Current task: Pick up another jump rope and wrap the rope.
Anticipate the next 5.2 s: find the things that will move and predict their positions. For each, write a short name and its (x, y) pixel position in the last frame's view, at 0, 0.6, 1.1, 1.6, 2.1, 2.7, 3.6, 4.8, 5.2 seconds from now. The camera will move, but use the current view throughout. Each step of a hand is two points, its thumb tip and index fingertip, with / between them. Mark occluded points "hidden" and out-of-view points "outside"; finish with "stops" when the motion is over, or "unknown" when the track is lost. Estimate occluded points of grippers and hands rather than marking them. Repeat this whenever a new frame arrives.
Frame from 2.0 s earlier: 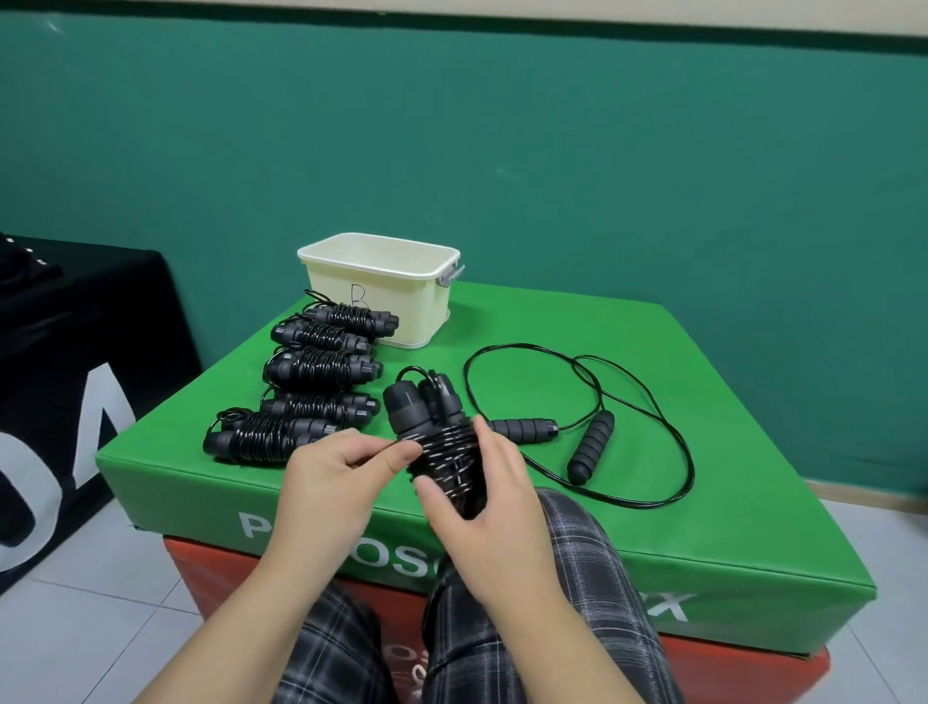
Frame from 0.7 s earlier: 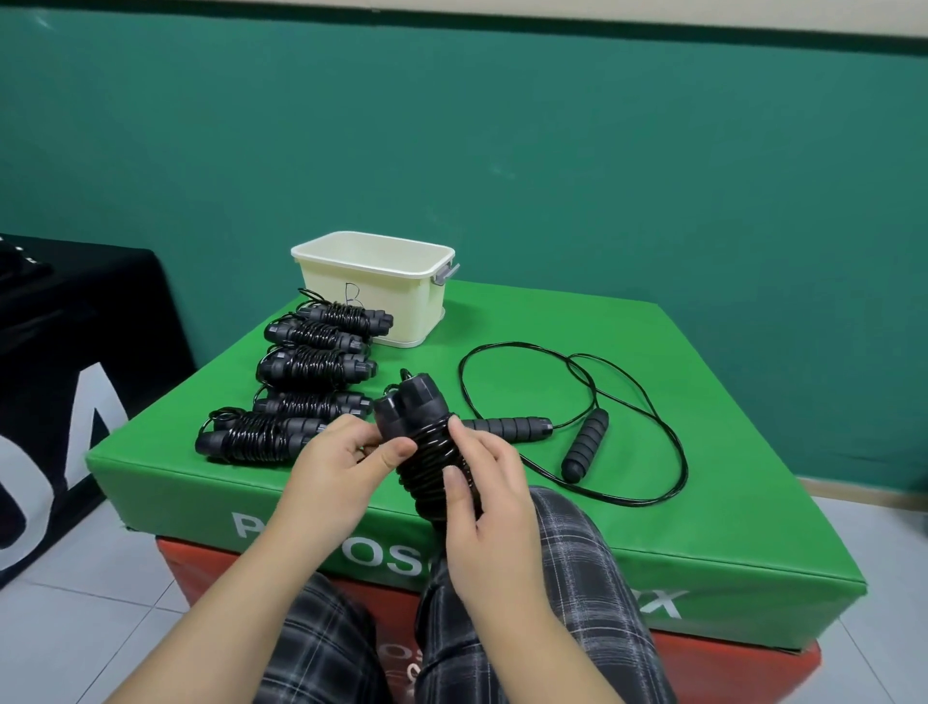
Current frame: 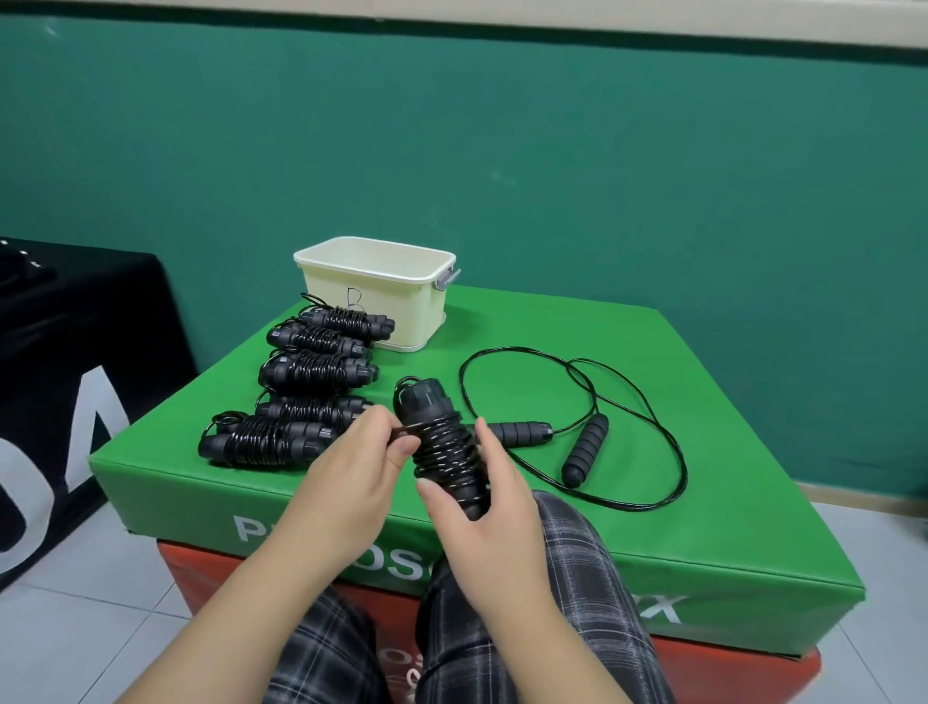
black jump rope with foam handles: (444, 447) (461, 461) (477, 463) (482, 496) (485, 477) (461, 506) (549, 532) (573, 524) (568, 523)
left hand: (417, 428)/(399, 452) (467, 435)/(462, 406) (527, 467)/(491, 429) (507, 461)/(483, 436) (523, 448)/(491, 432) (468, 443)/(472, 451) (545, 467)/(516, 492) (561, 473)/(553, 476) (552, 467)/(537, 471)
right hand: (416, 482)/(469, 406) (454, 471)/(490, 405) (505, 454)/(520, 406) (531, 448)/(518, 447) (543, 452)/(518, 458) (608, 437)/(552, 490) (569, 479)/(571, 444) (581, 482)/(595, 459) (581, 482)/(583, 483)

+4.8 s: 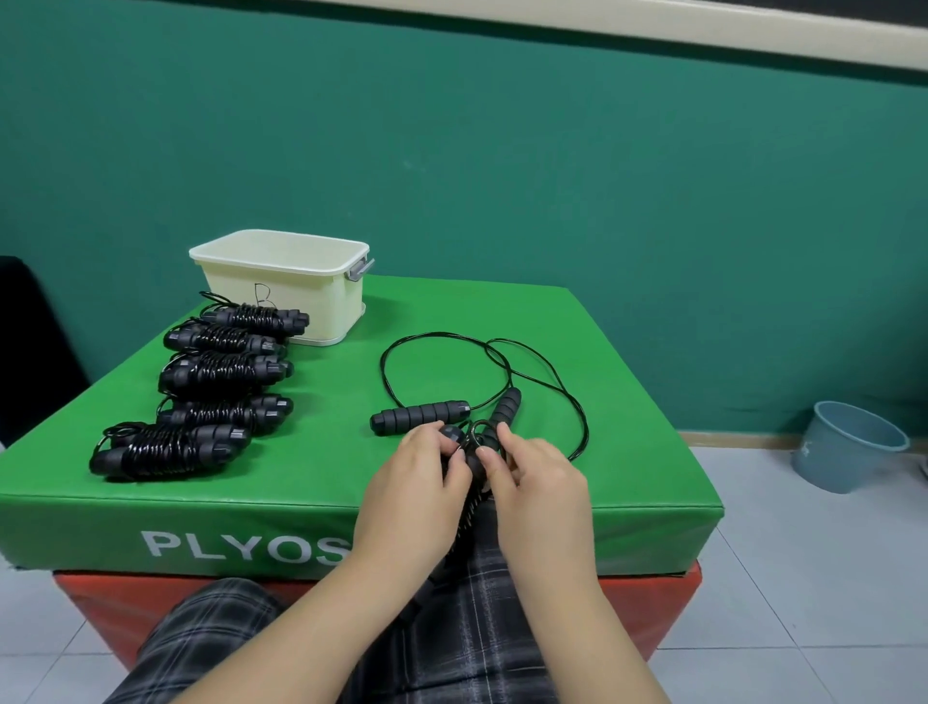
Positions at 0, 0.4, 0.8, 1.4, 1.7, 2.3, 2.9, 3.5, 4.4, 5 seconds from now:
black jump rope with foam handles: (473, 486) (468, 486) (459, 488) (460, 490) (442, 512) (440, 430) (433, 434) (419, 436) (370, 439) (217, 397)
left hand: (460, 442)/(454, 446) (451, 437)/(439, 443) (437, 435)/(437, 429) (434, 454)/(446, 404) (435, 439)/(450, 431) (395, 385)/(406, 389) (397, 398)/(369, 426) (416, 412)/(375, 457) (325, 413)/(326, 480) (158, 384)/(158, 410)
right hand: (477, 447)/(491, 426) (477, 447)/(481, 449) (467, 457)/(464, 410) (461, 458)/(446, 439) (466, 466)/(476, 448) (401, 452)/(450, 390) (404, 447)/(443, 408) (373, 466)/(440, 403) (334, 485)/(397, 396) (389, 453)/(404, 418)

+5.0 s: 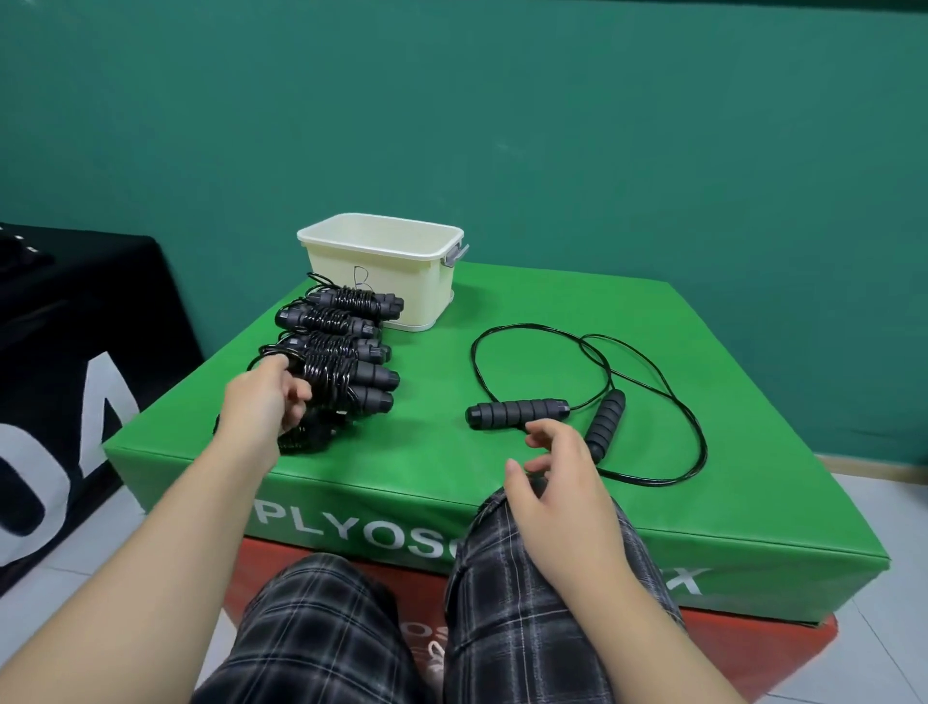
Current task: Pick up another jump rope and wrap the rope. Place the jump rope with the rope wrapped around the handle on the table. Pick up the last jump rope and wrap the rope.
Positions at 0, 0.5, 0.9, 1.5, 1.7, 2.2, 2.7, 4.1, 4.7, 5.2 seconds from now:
black jump rope with foam handles: (587, 405) (587, 405) (587, 405) (574, 409) (567, 406) (521, 380) (500, 400) (564, 412) (696, 401) (680, 388)
left hand: (279, 361)/(280, 387) (377, 389)/(387, 397) (512, 458)/(516, 410) (513, 428)/(506, 413) (518, 429)/(502, 425) (496, 415)/(507, 376) (528, 393)/(518, 366) (547, 288)/(466, 329) (604, 339)/(546, 386) (633, 439)/(619, 423)
right hand: (507, 454)/(522, 417) (519, 449)/(531, 416) (588, 414)/(576, 401) (579, 439)/(578, 422) (569, 435)/(580, 435) (504, 427)/(532, 358) (468, 455)/(520, 386) (577, 464)/(588, 410) (640, 463)/(672, 410) (624, 405)/(634, 410)

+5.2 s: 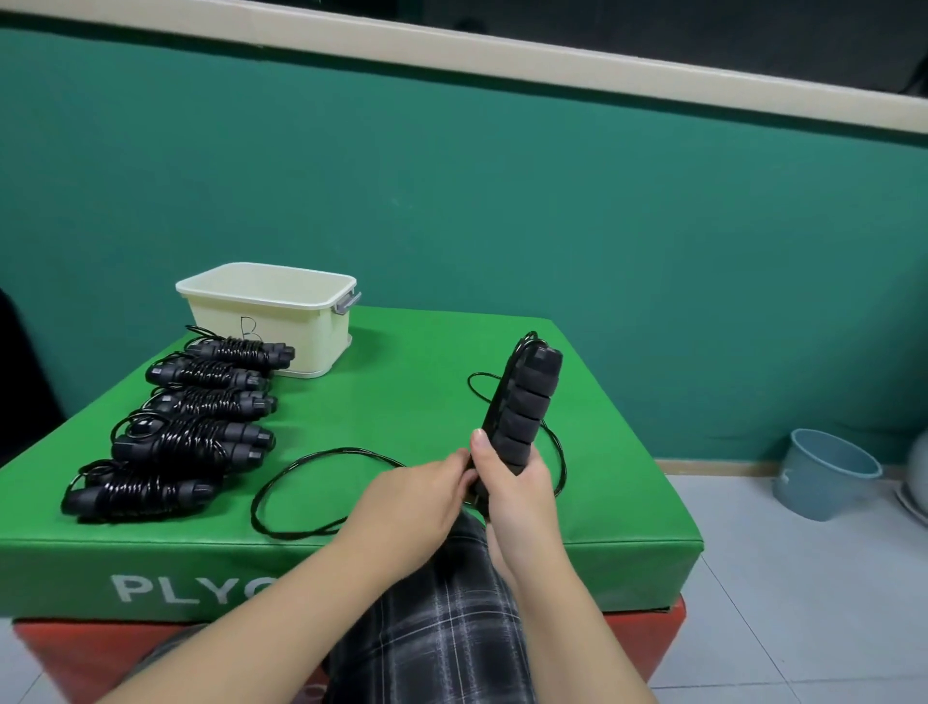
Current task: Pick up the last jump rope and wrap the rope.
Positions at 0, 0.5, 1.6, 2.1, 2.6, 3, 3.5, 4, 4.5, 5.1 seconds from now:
black jump rope with foam handles: (516, 418) (508, 412) (406, 466) (380, 417) (348, 449) (365, 450) (333, 438) (336, 439) (349, 443) (328, 434)
left hand: (477, 466)/(472, 453) (456, 488)/(449, 478) (391, 368)/(368, 432) (369, 464)/(348, 517) (340, 493)/(341, 499) (357, 457)/(367, 502) (335, 459)/(351, 476) (332, 470)/(353, 487) (349, 457)/(335, 465) (344, 465)/(323, 520)
right hand: (468, 437)/(477, 440) (463, 447)/(475, 439) (441, 531)/(449, 470) (395, 440)/(429, 421) (334, 508)/(366, 478) (378, 455)/(369, 469) (365, 452)/(374, 445) (336, 484)/(356, 442) (382, 456)/(359, 468) (367, 473)/(374, 428)

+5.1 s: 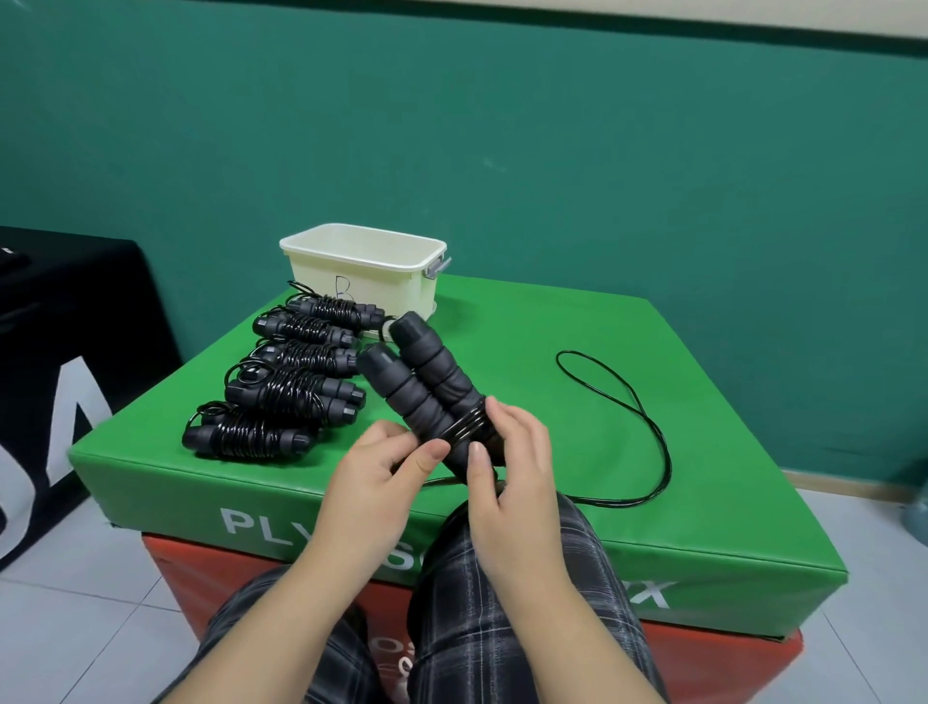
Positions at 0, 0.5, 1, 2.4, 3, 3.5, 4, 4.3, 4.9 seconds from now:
black jump rope with foam handles: (435, 398) (454, 406) (458, 405) (457, 416) (470, 416) (481, 415) (451, 419) (448, 423) (453, 414)
left hand: (453, 433)/(426, 487) (435, 436)/(447, 443) (455, 437)/(457, 420) (439, 436)/(443, 464) (462, 441)/(458, 465) (458, 449)/(439, 479) (431, 430)/(416, 466) (437, 420)/(421, 462) (442, 445)/(418, 467)
right hand: (476, 444)/(480, 397) (449, 447)/(485, 398) (473, 441)/(459, 434) (432, 467)/(477, 406) (479, 454)/(487, 414) (534, 428)/(519, 401) (420, 468)/(491, 397) (435, 471)/(480, 403) (436, 463)/(486, 386)

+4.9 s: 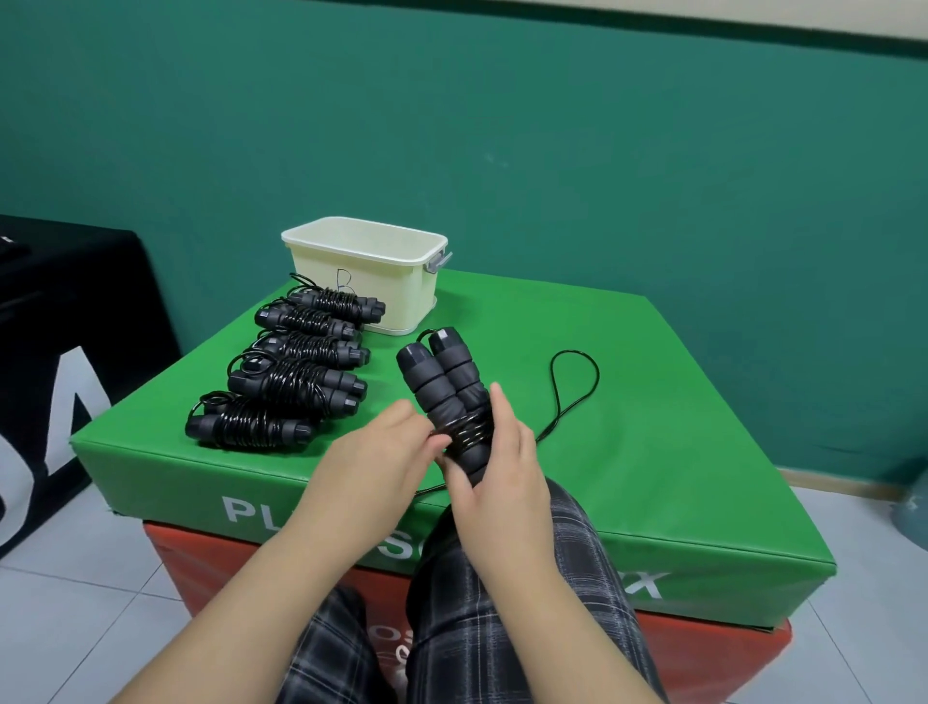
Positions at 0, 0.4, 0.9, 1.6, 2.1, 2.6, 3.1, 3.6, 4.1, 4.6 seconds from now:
black jump rope with foam handles: (454, 405) (457, 407) (444, 412) (459, 415) (475, 406) (451, 416) (448, 415) (462, 410) (451, 416) (444, 423)
left hand: (444, 434)/(420, 456) (431, 428)/(425, 461) (430, 438)/(455, 431) (439, 445)/(448, 462) (434, 432)/(457, 433) (431, 433)/(453, 433) (440, 440)/(434, 478) (417, 422)/(428, 437) (424, 431)/(428, 466) (421, 435)/(398, 475)
right hand: (437, 453)/(487, 378) (437, 449)/(473, 397) (458, 440)/(457, 415) (496, 439)/(494, 402) (450, 439)/(489, 391) (457, 443)/(467, 412) (476, 426)/(469, 400) (447, 436)/(477, 396) (466, 439)/(480, 403) (436, 451)/(457, 388)

